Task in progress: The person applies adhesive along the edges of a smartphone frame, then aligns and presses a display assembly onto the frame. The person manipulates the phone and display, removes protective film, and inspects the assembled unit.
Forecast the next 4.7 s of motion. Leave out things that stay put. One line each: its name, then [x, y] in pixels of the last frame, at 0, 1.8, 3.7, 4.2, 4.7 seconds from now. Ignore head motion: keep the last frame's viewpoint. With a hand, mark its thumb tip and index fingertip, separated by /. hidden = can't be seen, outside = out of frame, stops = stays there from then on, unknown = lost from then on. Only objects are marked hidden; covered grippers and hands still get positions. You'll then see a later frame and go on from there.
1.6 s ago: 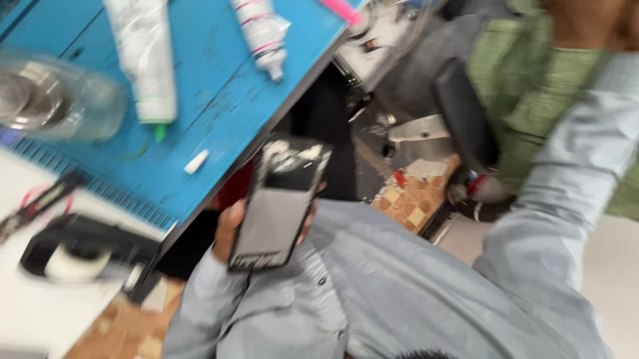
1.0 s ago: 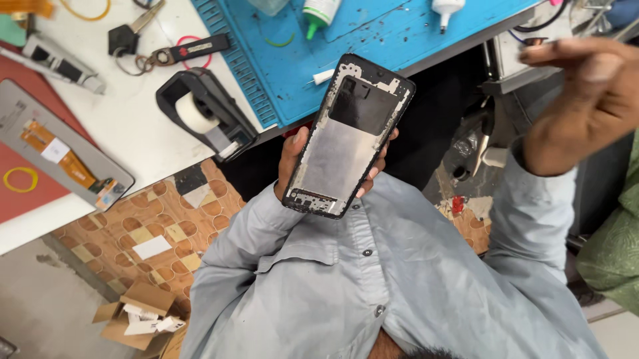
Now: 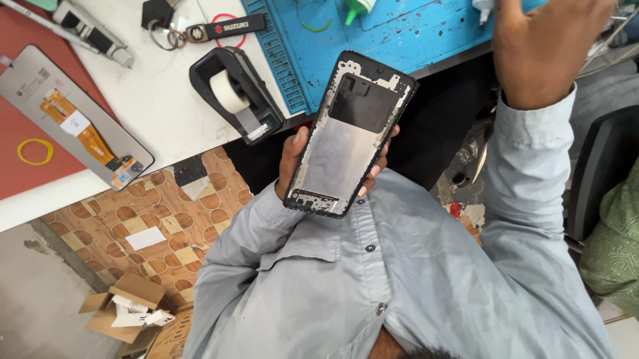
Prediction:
black smartphone frame: [349, 135] [253, 183] [143, 259] [122, 232] [109, 211]
left hand: [295, 129]/[383, 121] [201, 202]/[281, 155] [113, 288]/[161, 229] [101, 237]/[145, 202] [105, 181]/[128, 169]
right hand: outside [431, 329]/[387, 292] unknown

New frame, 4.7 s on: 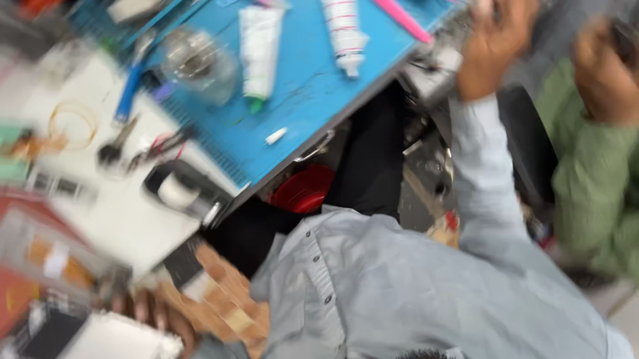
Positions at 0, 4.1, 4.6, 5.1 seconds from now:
black smartphone frame: [95, 337] outside outside [63, 342]
phone display assembly with orange flex cable: [62, 257] hidden [214, 192] [263, 195]
left hand: [87, 308]/[107, 289] outside outside/[81, 310] [50, 344]/[111, 274]

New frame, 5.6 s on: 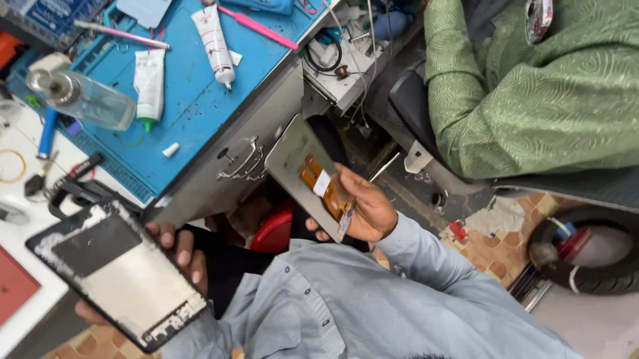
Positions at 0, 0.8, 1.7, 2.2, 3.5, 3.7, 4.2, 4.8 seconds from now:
black smartphone frame: [118, 274] [204, 213] [196, 219] [152, 238] [121, 256] [124, 253] [127, 249] [103, 217]
phone display assembly with orange flex cable: [312, 177] [380, 126] [367, 137] [324, 141] [324, 160] [320, 180] [337, 198] [404, 240]
left hand: [74, 317]/[155, 242] [167, 242]/[227, 177] [160, 250]/[221, 179] [115, 274]/[179, 196] [96, 304]/[141, 202] [98, 298]/[142, 202] [97, 296]/[144, 198] [55, 268]/[128, 172]
right hand: [348, 174]/[314, 167] [419, 135]/[361, 128] [409, 170]/[339, 136] [368, 170]/[303, 143] [378, 165]/[298, 156] [375, 180]/[289, 169] [390, 212]/[314, 191] [444, 234]/[404, 230]

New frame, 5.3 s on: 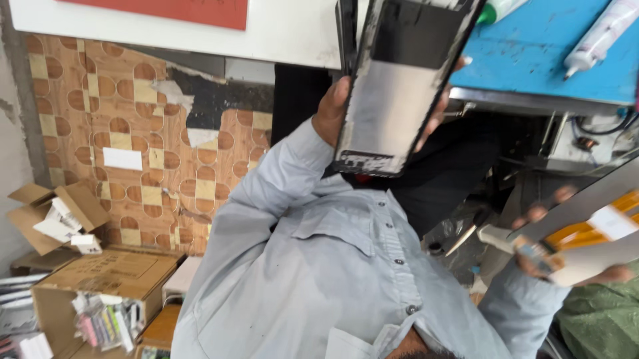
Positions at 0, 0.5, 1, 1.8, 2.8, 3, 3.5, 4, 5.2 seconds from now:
black smartphone frame: [404, 80] [416, 103] [418, 105] [400, 97] [370, 106] [370, 106] [380, 108] [418, 125] [418, 111]
phone display assembly with orange flex cable: [591, 224] [610, 240] [592, 176] [516, 149] [531, 155] [532, 155] [526, 154] [544, 168] [472, 128]
left hand: [338, 85]/[450, 63] [366, 119]/[440, 61] [375, 133]/[435, 72] [368, 145]/[424, 50] [370, 180]/[408, 71] [375, 183]/[411, 72] [385, 190]/[413, 75] [396, 205]/[433, 77] [430, 191]/[452, 98]
right hand: [630, 273]/[592, 199] [636, 249]/outside [548, 218]/[593, 124] [482, 232]/[525, 155] [496, 242]/[547, 150] [496, 243]/[550, 153] [493, 244]/[543, 153] [497, 241]/[555, 141] [465, 212]/[542, 106]

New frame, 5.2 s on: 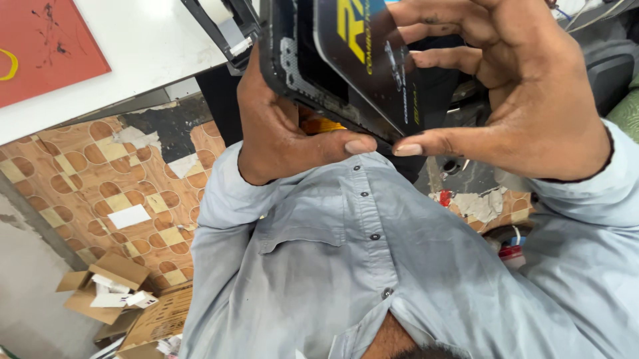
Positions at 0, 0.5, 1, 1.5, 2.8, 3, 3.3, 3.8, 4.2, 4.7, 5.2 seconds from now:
black smartphone frame: [305, 68] [292, 64] [313, 75] [312, 76] [457, 13] outside outside [412, 55] [388, 70] [398, 112] [406, 149]
phone display assembly with orange flex cable: [367, 60] [356, 59] [352, 57] [346, 52] [485, 1] outside outside [442, 59] [422, 63] [403, 123] [413, 153]
left hand: [365, 148]/[332, 33] [353, 136]/[325, 40] [360, 127]/[328, 23] [360, 122]/[326, 25] [451, 67]/outside [510, 34]/outside [461, 97]/outside [418, 144]/outside [399, 143]/outside [334, 143]/[445, 76] [359, 183]/[453, 91]
right hand: [410, 155]/outside [400, 148]/[404, 13] [399, 143]/[405, 12] [397, 137]/[405, 7] [474, 86]/outside [503, 72]/outside [457, 118]/[489, 5] [429, 148]/[465, 55] [439, 190]/[449, 72] [526, 75]/outside [460, 99]/[486, 77]

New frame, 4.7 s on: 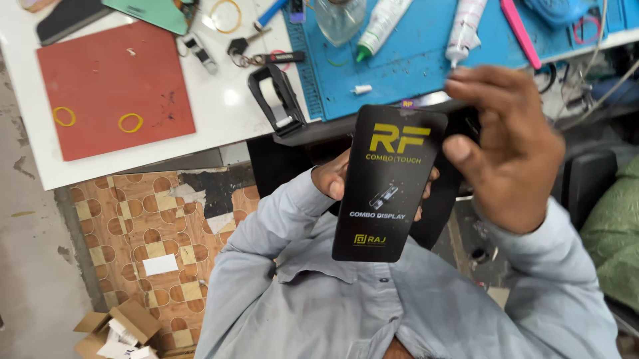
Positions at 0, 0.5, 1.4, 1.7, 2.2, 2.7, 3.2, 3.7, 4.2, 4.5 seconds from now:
black smartphone frame: [383, 176] [390, 203] [389, 209] [383, 216] [381, 140] [392, 148] [412, 102] [410, 137] [416, 184] [421, 186]
phone display assembly with orange flex cable: [387, 183] [395, 206] [395, 219] [399, 218] [392, 138] [404, 141] hidden hidden hidden hidden
left hand: [335, 191]/[422, 156] [351, 221]/[429, 166] [346, 232]/[426, 178] [349, 232]/[427, 198] [354, 147]/[415, 110] [369, 134]/[408, 114] [378, 142]/[371, 102] [352, 164]/[364, 128] [406, 182]/[404, 151] [410, 192]/[405, 165]
right hand: [442, 150]/[448, 96] [421, 167]/[430, 153] [399, 211]/[410, 206] [416, 191]/[440, 133] [407, 251]/[424, 182] [434, 182]/[438, 168] [480, 114]/[471, 106] [457, 130]/[463, 112] [427, 176]/[435, 165] [429, 194]/[440, 176]

